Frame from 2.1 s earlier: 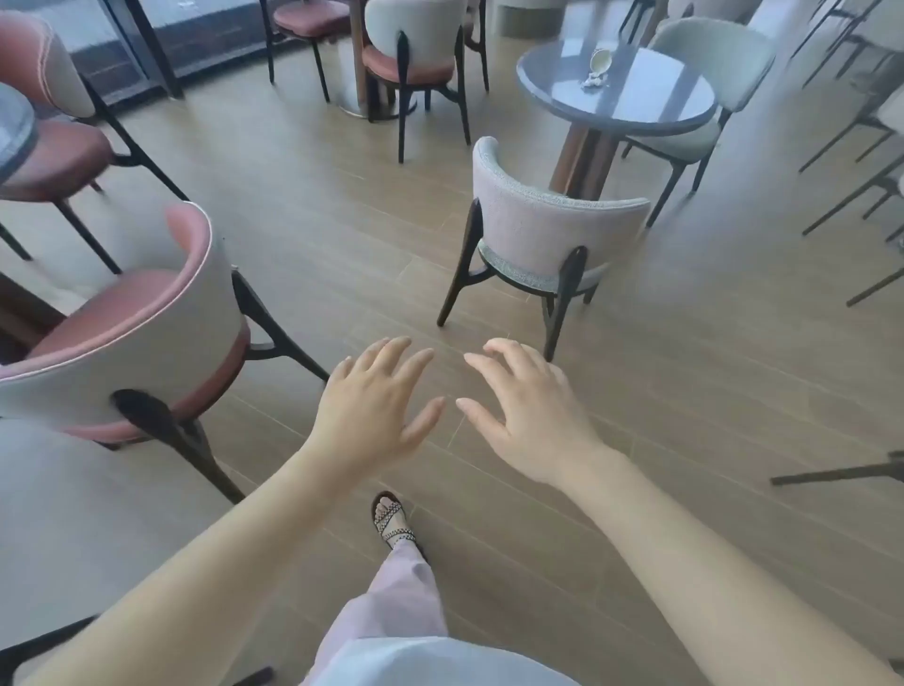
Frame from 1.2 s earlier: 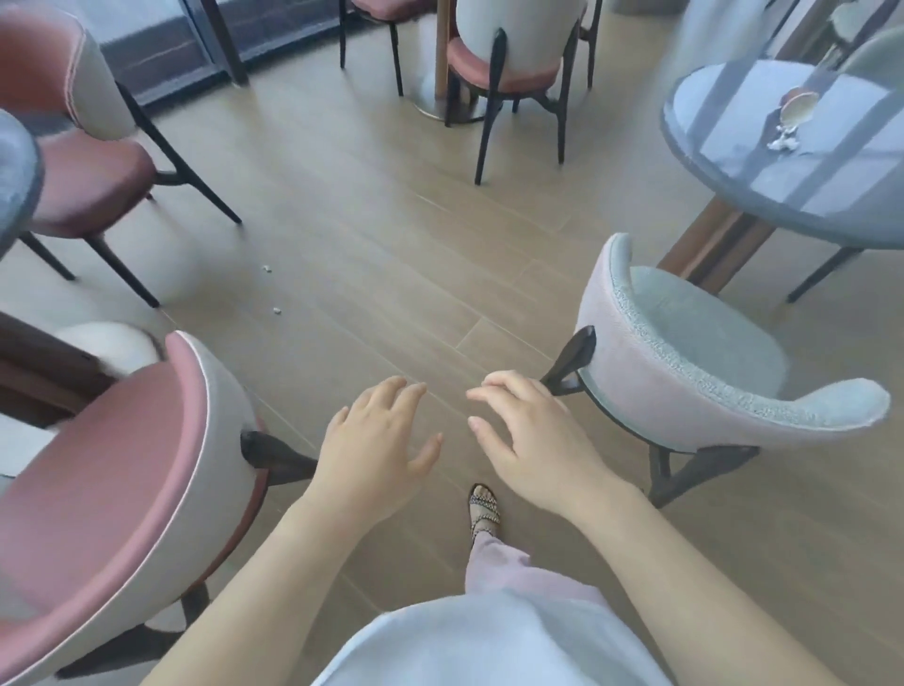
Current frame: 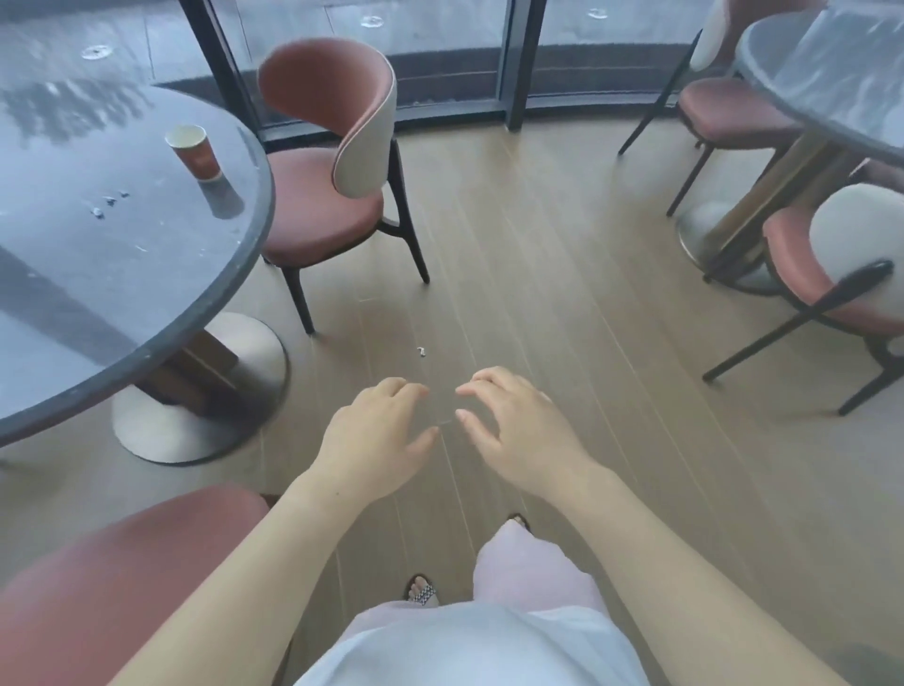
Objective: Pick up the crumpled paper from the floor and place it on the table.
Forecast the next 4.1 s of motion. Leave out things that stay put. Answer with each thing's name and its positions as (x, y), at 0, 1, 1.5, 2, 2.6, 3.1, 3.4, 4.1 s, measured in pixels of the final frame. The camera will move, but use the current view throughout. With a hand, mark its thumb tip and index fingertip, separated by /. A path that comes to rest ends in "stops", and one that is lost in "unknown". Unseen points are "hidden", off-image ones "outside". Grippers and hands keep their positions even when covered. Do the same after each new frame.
small crumpled paper wad: (403, 409) (403, 409) (403, 409) (403, 409) (403, 409) (401, 402) (397, 376) hidden
left hand: (435, 423)/(429, 384) (409, 251)/(402, 245) (400, 346)/(396, 340) (400, 375)/(397, 370) (407, 402)/(400, 397) (399, 398)/(397, 398) (400, 382)/(392, 376) (397, 381)/(400, 381)
right hand: (460, 410)/(459, 391) (416, 237)/(414, 237) (410, 330)/(408, 328) (409, 365)/(409, 361) (417, 368)/(416, 361) (416, 371)/(414, 364) (418, 368)/(415, 360) (424, 366)/(414, 363)

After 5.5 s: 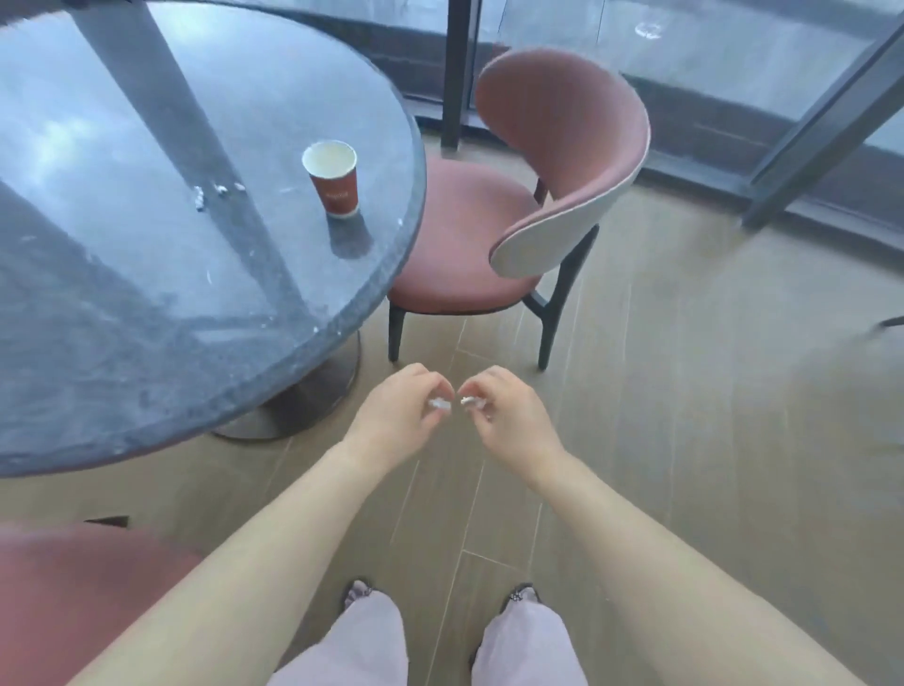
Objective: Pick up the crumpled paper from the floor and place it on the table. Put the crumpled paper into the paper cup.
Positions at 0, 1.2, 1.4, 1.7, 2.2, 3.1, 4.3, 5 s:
small crumpled paper wad: (441, 405) (213, 214) (194, 203) (188, 192) (209, 198) (206, 181) (300, 140) hidden
curled paper scrap: (470, 402) (244, 197) (228, 184) (209, 174) (230, 192) (240, 169) hidden hidden
left hand: (445, 406)/(450, 398) (213, 219)/(220, 211) (194, 205)/(203, 195) (194, 187)/(189, 180) (210, 206)/(199, 173) (199, 182)/(205, 173) (293, 134)/(301, 135) (322, 182)/(329, 180)
right hand: (478, 405)/(462, 400) (245, 199)/(240, 196) (226, 186)/(222, 184) (208, 174)/(206, 171) (233, 208)/(228, 170) (240, 167)/(230, 170) (320, 143)/(310, 129) (362, 164)/(348, 150)

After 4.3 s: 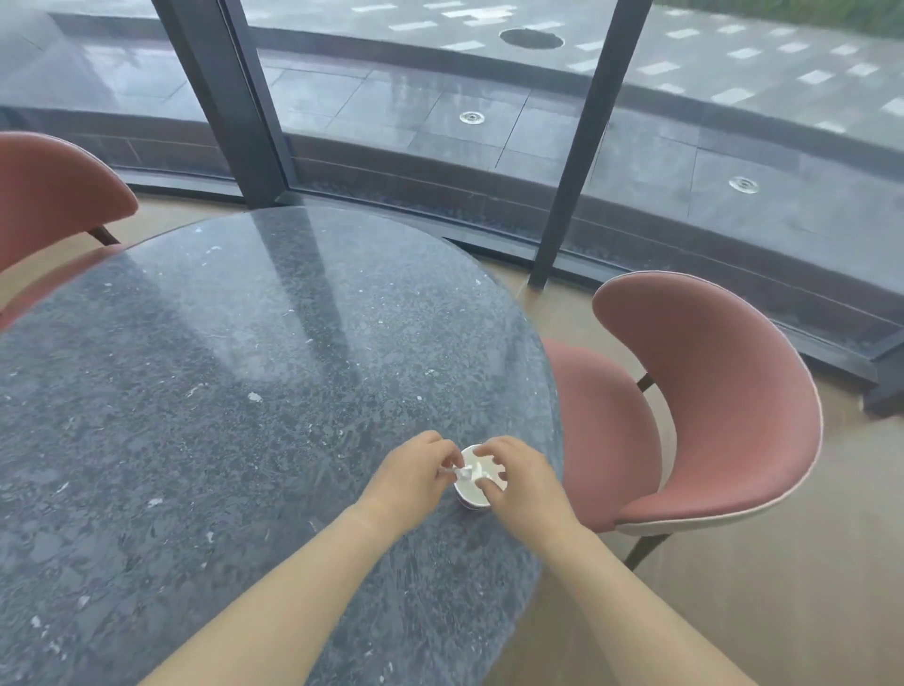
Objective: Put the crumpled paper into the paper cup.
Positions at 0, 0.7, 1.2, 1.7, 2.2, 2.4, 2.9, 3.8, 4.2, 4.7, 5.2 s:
red paper cup: (479, 477) (473, 480) (547, 517) outside outside outside hidden hidden hidden hidden hidden
left hand: (454, 464)/(461, 461) (472, 503)/(476, 492) (537, 522)/(546, 515) outside outside outside unknown
right hand: (482, 478)/(472, 454) (525, 505)/(510, 482) (548, 544)/(569, 480) outside outside outside unknown

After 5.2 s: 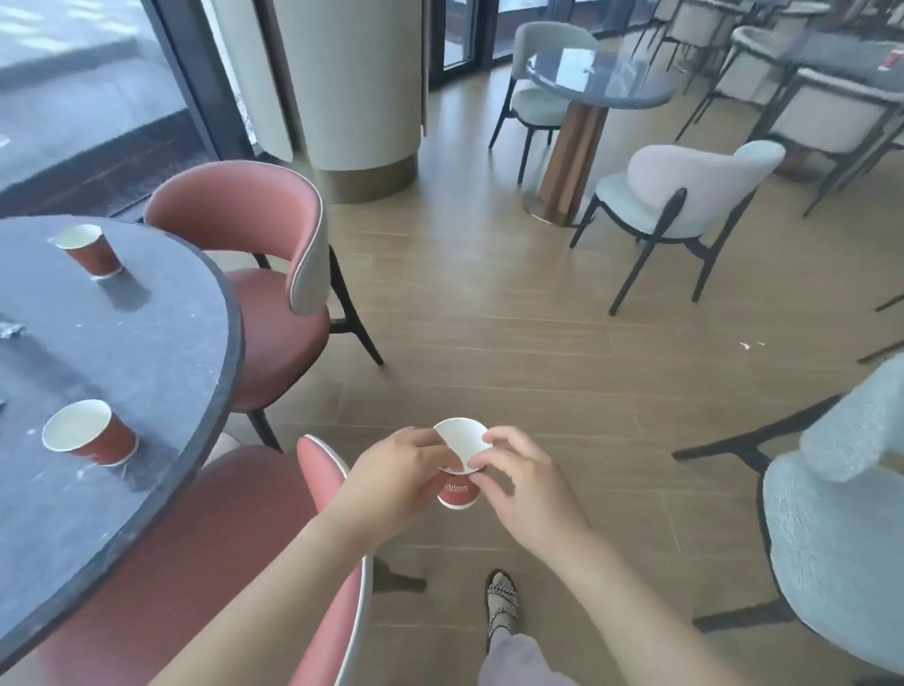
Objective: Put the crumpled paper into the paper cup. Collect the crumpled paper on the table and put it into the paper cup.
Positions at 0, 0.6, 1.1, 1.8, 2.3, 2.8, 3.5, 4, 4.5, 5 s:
red paper cup: (459, 460) (475, 332) (335, 258) (110, 313) (65, 353) (56, 366) stops
red paper cup: (90, 433) (90, 433) (90, 433) (90, 433) (93, 425) (95, 418) (21, 420) outside outside outside
left hand: (441, 475)/(460, 472) (470, 341)/(475, 336) (329, 272)/(333, 262) (117, 326)/(107, 318) (97, 380)/(46, 390) (100, 395)/(37, 409) (37, 410)/outside (7, 403)/outside (1, 397)/outside (2, 392)/outside
right hand: (473, 476)/(468, 473) (493, 336)/(489, 334) (351, 255)/(347, 258) (138, 301)/(134, 300) (84, 333)/(87, 338) (75, 344)/(74, 351) (8, 342)/outside outside outside outside

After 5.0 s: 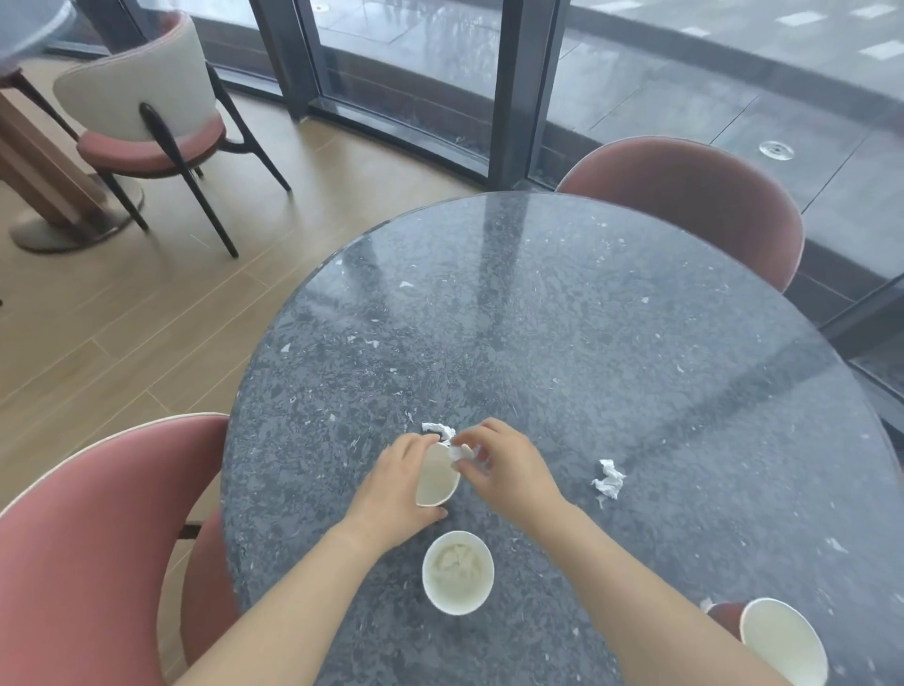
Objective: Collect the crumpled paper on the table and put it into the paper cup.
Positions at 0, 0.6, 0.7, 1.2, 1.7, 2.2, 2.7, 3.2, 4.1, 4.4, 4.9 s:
red paper cup: (458, 571) (458, 571) (458, 571) (458, 571) (458, 571) (458, 571) (458, 571) (458, 571) (473, 578) (492, 594) (490, 592)
red paper cup: (436, 475) (411, 451) (410, 444) (424, 438) (546, 466) (548, 463) (547, 464) (544, 488) (571, 564) (581, 618) (598, 670)
bent crumpled white paper: (439, 431) (439, 431) (445, 443) (475, 448) (571, 458) (539, 473) hidden hidden hidden hidden hidden
left hand: (449, 510)/(437, 433) (419, 471)/(406, 410) (419, 464)/(405, 404) (431, 458)/(421, 395) (557, 506)/(550, 419) (554, 494)/(548, 421) (556, 494)/(549, 423) (516, 524)/(515, 451) (452, 554)/(469, 541) (482, 594)/(501, 543) (457, 612)/(485, 614)
right hand: (456, 461)/(452, 445) (444, 455)/(441, 434) (442, 451)/(435, 425) (476, 451)/(474, 447) (567, 471)/(577, 444) (607, 486)/(610, 456) (597, 480)/(590, 469) (568, 501)/(566, 471) (575, 598)/(561, 595) (589, 667)/(571, 646) outside

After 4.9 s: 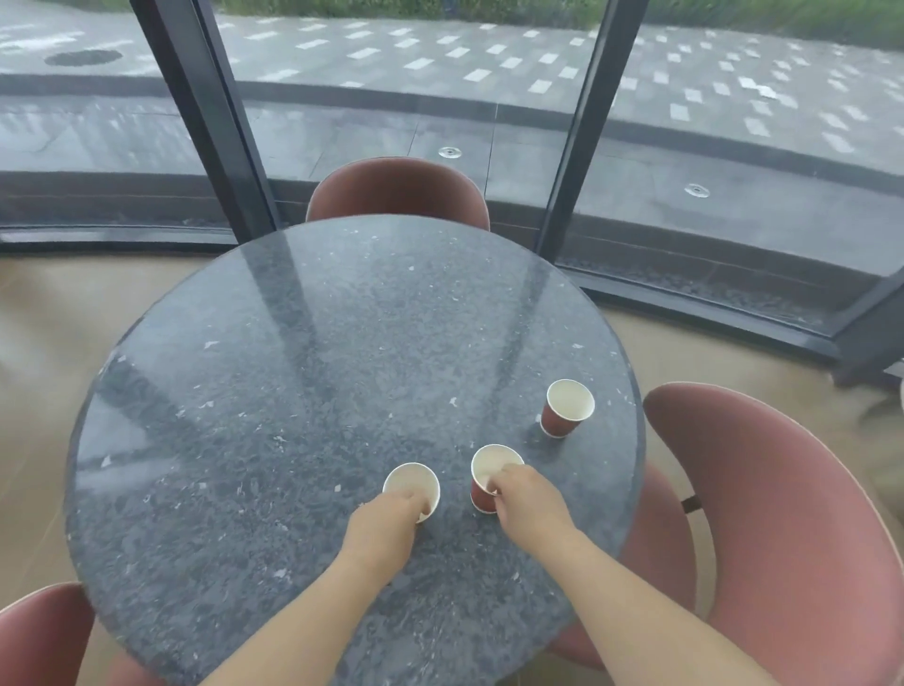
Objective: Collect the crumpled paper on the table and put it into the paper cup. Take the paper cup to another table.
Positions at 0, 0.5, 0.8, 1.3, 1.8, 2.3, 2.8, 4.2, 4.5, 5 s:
red paper cup: (411, 491) (514, 415) (545, 376) (541, 397) (562, 398) (731, 528) outside hidden hidden hidden
red paper cup: (494, 475) (595, 390) (613, 361) (576, 397) (606, 397) (820, 571) outside hidden hidden hidden
red paper cup: (566, 407) (566, 407) (566, 407) (566, 407) (589, 425) (772, 596) outside hidden hidden hidden
left hand: (397, 519)/(417, 508) (515, 429)/(522, 422) (546, 391)/(553, 385) (543, 412)/(548, 405) (565, 412)/(572, 406) (718, 554)/(749, 550) outside unknown
right hand: (509, 491)/(496, 495) (607, 422)/(600, 416) (621, 389)/(615, 382) (587, 418)/(577, 411) (611, 420)/(606, 415) (802, 615)/(798, 590) outside unknown

